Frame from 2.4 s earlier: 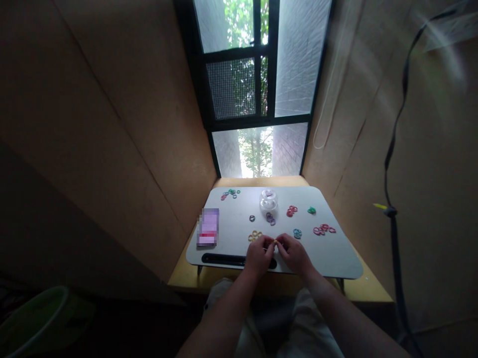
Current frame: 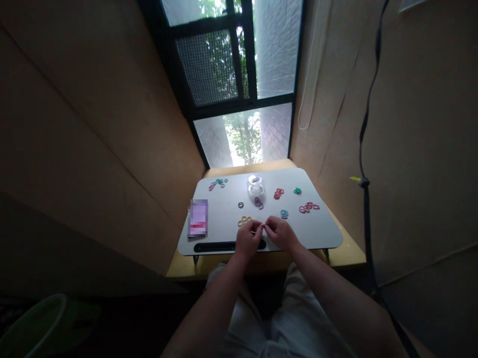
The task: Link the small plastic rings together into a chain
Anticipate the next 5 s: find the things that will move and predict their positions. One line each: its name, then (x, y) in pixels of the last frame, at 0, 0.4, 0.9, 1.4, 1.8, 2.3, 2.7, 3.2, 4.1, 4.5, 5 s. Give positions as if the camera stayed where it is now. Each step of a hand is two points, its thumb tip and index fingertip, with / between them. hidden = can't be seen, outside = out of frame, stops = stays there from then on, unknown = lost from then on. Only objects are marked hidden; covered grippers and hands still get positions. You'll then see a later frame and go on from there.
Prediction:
pinkish-red plastic ring: (211, 190) (211, 190) (211, 190) (211, 190) (211, 188) (211, 187) (210, 189) (243, 215) (251, 220) (261, 224) (262, 226)
left hand: (262, 225)/(263, 227) (240, 219)/(239, 218) (243, 221)/(245, 218) (212, 195)/(212, 192) (213, 188)/(211, 191) (213, 186)/(211, 189) (213, 190)/(210, 191) (243, 218)/(240, 214) (251, 222)/(251, 220) (260, 228)/(262, 225) (259, 229)/(262, 229)
right hand: (266, 226)/(267, 231) (266, 225)/(266, 228) (265, 225)/(266, 229) (264, 226)/(266, 230) (264, 226)/(266, 231) (264, 226)/(265, 230) (264, 226)/(265, 230) (262, 227)/(259, 222) (264, 226)/(261, 223) (265, 226)/(263, 228) (266, 229)/(266, 229)

